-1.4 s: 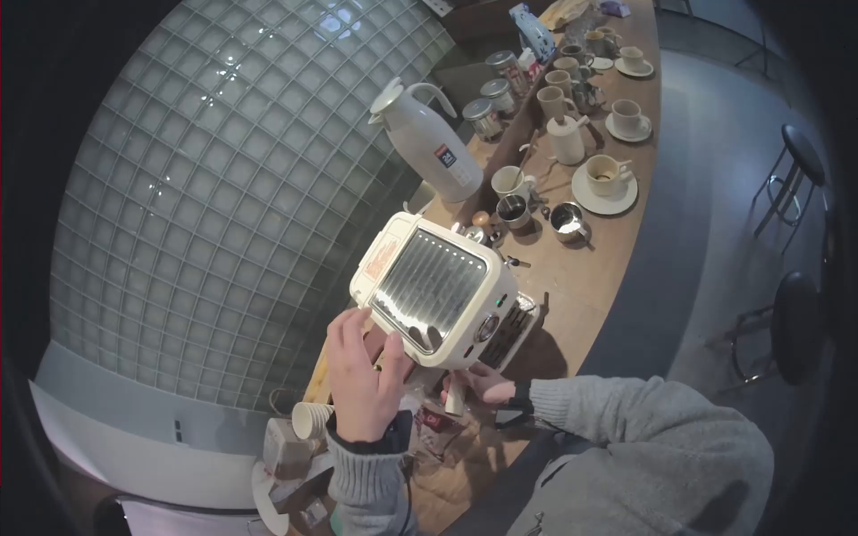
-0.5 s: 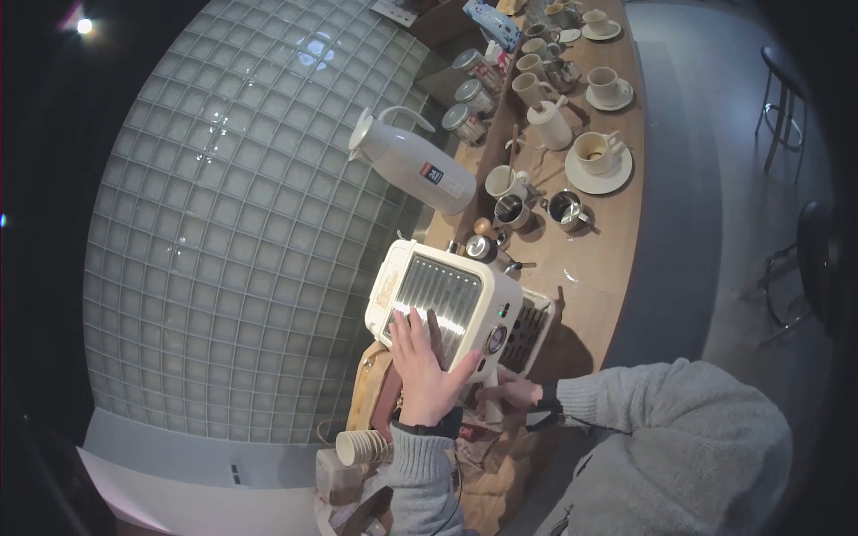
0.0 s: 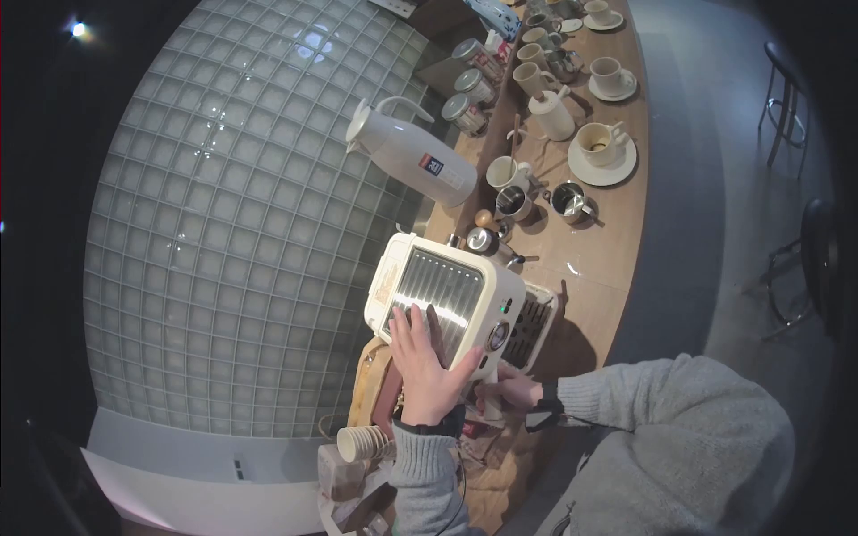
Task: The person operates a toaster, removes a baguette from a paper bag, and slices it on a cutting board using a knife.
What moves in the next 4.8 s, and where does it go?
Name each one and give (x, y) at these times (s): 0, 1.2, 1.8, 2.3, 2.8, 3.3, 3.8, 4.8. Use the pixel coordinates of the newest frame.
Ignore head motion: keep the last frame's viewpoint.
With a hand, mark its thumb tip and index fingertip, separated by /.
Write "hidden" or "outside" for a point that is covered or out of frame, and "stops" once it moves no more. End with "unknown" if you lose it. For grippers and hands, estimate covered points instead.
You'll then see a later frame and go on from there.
portafilter with cream handle: (491, 393) (495, 392) (480, 396) (523, 371) (545, 354) (548, 347) stops
left hand: (481, 346)/(414, 306) (479, 346)/(416, 305) (481, 346)/(418, 305) (480, 346)/(417, 305) (481, 349)/(419, 306) (482, 351)/(421, 311) (539, 459)/(549, 445) (519, 463)/(531, 448)
right hand: (475, 392)/(466, 380) (480, 393)/(475, 376) (460, 390)/(456, 382) (492, 375)/(489, 370) (526, 363)/(540, 369) (538, 332)/(540, 345) (582, 203)/(587, 213) (559, 308)/(563, 304)

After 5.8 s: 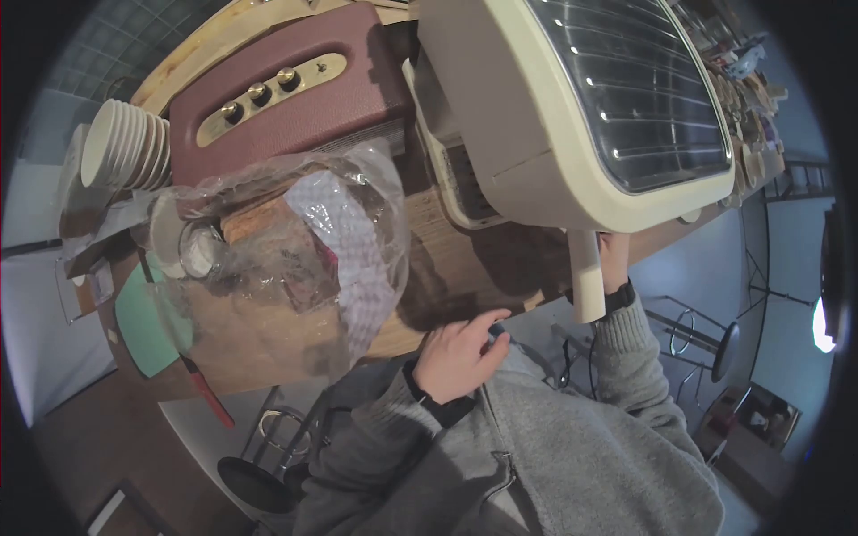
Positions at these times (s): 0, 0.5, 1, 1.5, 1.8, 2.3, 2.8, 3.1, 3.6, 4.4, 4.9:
left hand: (504, 335)/(502, 316) (477, 331)/(454, 351) (474, 335)/(432, 350) (481, 331)/(444, 345) (482, 336)/(448, 350) (478, 333)/(456, 337) (444, 331)/(411, 336) (446, 326)/(414, 326) (459, 325)/(449, 295) (445, 332)/(421, 330) (375, 337)/(391, 330)
right hand: (566, 217)/(566, 191) (581, 213)/(575, 200) (561, 204)/(575, 202) (567, 198)/(572, 230) (566, 189)/(572, 218) (585, 217)/(580, 202) (653, 203)/(737, 159) (664, 202)/(715, 150) (664, 200)/(721, 155) (669, 200)/(724, 155) (670, 249)/(653, 264)

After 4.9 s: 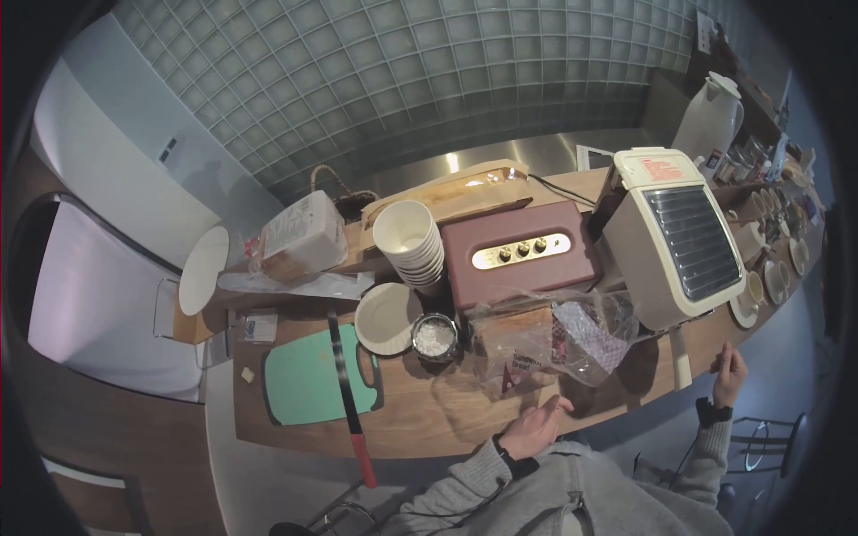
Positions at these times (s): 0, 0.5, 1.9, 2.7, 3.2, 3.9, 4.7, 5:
clear plastic bag of sliced bread: (550, 340) (550, 340) (550, 340) (550, 340) (550, 340) (550, 340) (528, 374) (547, 392)
left hand: (561, 408)/(565, 409) (596, 439)/(594, 439) (773, 336)/(769, 340) (685, 441)/(679, 431) outside (332, 457)/(337, 447) (412, 438)/(417, 421) (504, 412)/(487, 368)
right hand: (727, 344)/(719, 358) (735, 385)/(733, 388) (777, 325)/(770, 331) (695, 437)/(689, 445) outside (344, 389)/(338, 387) (503, 426)/(512, 422) (524, 498)/(517, 479)

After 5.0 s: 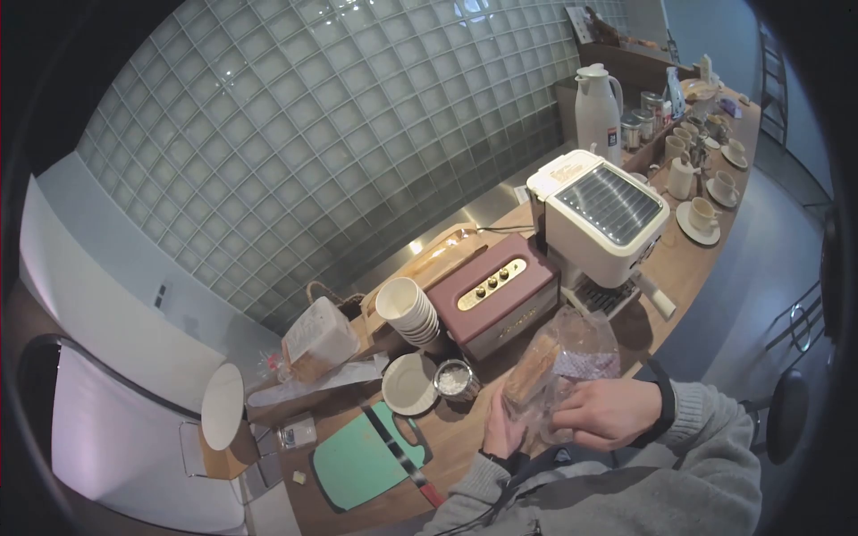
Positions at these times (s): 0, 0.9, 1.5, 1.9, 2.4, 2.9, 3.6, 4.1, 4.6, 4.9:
clear plastic bag of sliced bread: (556, 371) (521, 360) (508, 368) stops
baguette in brown paper bag: (429, 265) (429, 265) (408, 273) (404, 210) (403, 372) (428, 497) (383, 515) (346, 475) (367, 467) (362, 460)
left hand: (533, 409)/(505, 383) (524, 396)/(479, 374) outside (407, 532)/(409, 528) (321, 493)/(276, 457) outside/(375, 518) outside outside/(320, 531) outside/(327, 531) (286, 530)/(288, 513)
right hand: (565, 431)/(556, 427) (474, 252)/(463, 254) (444, 274)/(435, 246) (439, 206)/(424, 194) (370, 375)/(360, 390) outside/(424, 503) outside/(370, 530) (273, 516)/(277, 500) (326, 482)/(330, 461) (301, 503)/(311, 481)

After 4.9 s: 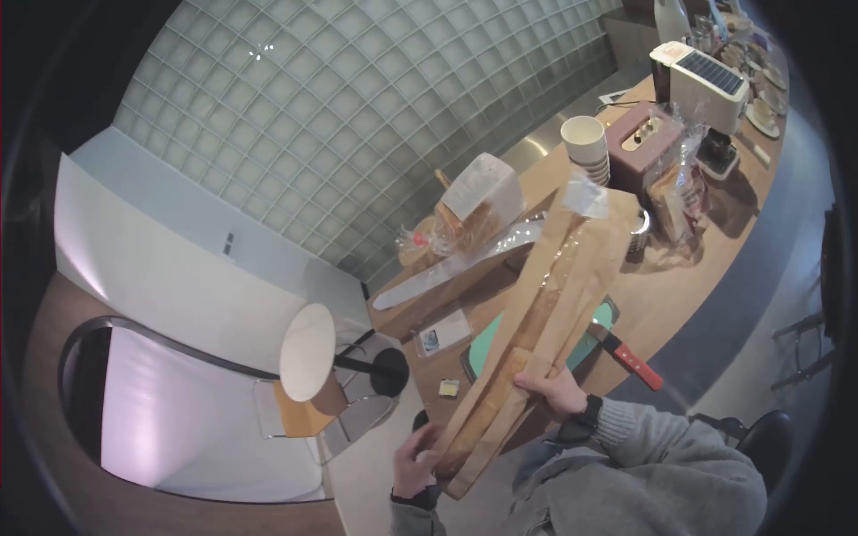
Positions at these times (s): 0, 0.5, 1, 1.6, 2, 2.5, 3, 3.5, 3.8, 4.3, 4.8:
baguette in brown paper bag: (536, 335) (525, 335) (510, 327) (502, 352) (503, 370) (491, 354) (421, 355) (416, 352) (413, 354) (464, 343) (454, 247)
left hand: (455, 450)/(446, 429) (434, 451)/(365, 434) (408, 399)/(383, 430) (407, 453)/(333, 429) (406, 449)/(343, 434) (331, 398)/(344, 373) (229, 374)/(240, 365) (240, 368)/(245, 360) (250, 363)/(260, 355) (381, 427)/(322, 405) (407, 401)/(416, 381)
right hand: (511, 381)/(511, 352) (517, 359)/(518, 337) (615, 251)/(586, 251) (615, 282)/(567, 262) (595, 298)/(561, 277) (623, 251)/(616, 270) (575, 276)/(568, 291) (565, 276)/(556, 292) (555, 280)/(549, 297) (566, 254)/(550, 272) (396, 134)/(361, 135)

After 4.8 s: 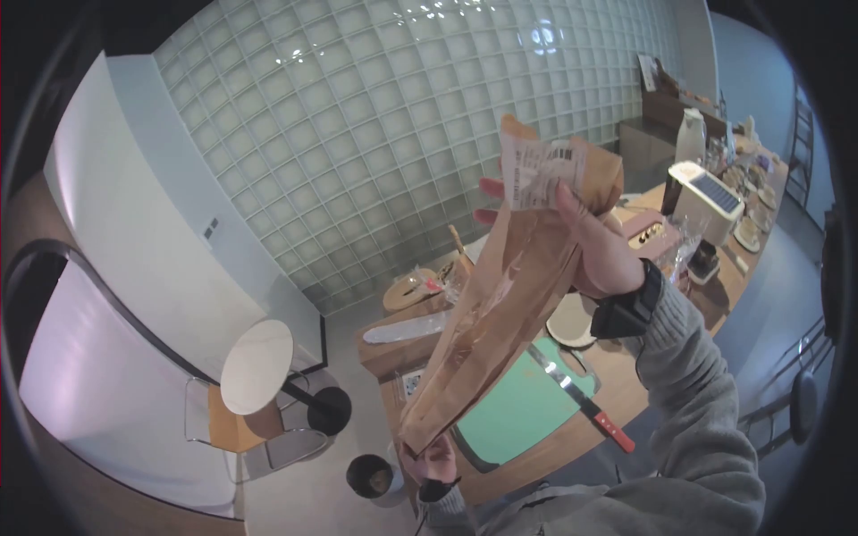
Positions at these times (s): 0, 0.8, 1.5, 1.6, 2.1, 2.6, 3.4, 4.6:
baguette in brown paper bag: (503, 295) (513, 278) (500, 259) (500, 269) (428, 310) (426, 298) (420, 323) (444, 363)
left hand: (395, 440)/(406, 422) (461, 459)/(455, 430) (537, 455)/(517, 424) (525, 449)/(511, 432) (521, 420)/(494, 386) (507, 391)/(468, 355) (481, 386)/(446, 340) (512, 407)/(496, 383)
right hand: (562, 182)/(500, 169) (527, 361)/(514, 318) (535, 430)/(521, 371) (532, 456)/(511, 398) (526, 465)/(509, 412) (527, 466)/(523, 450) (522, 469)/(510, 448) (524, 451)/(517, 432)

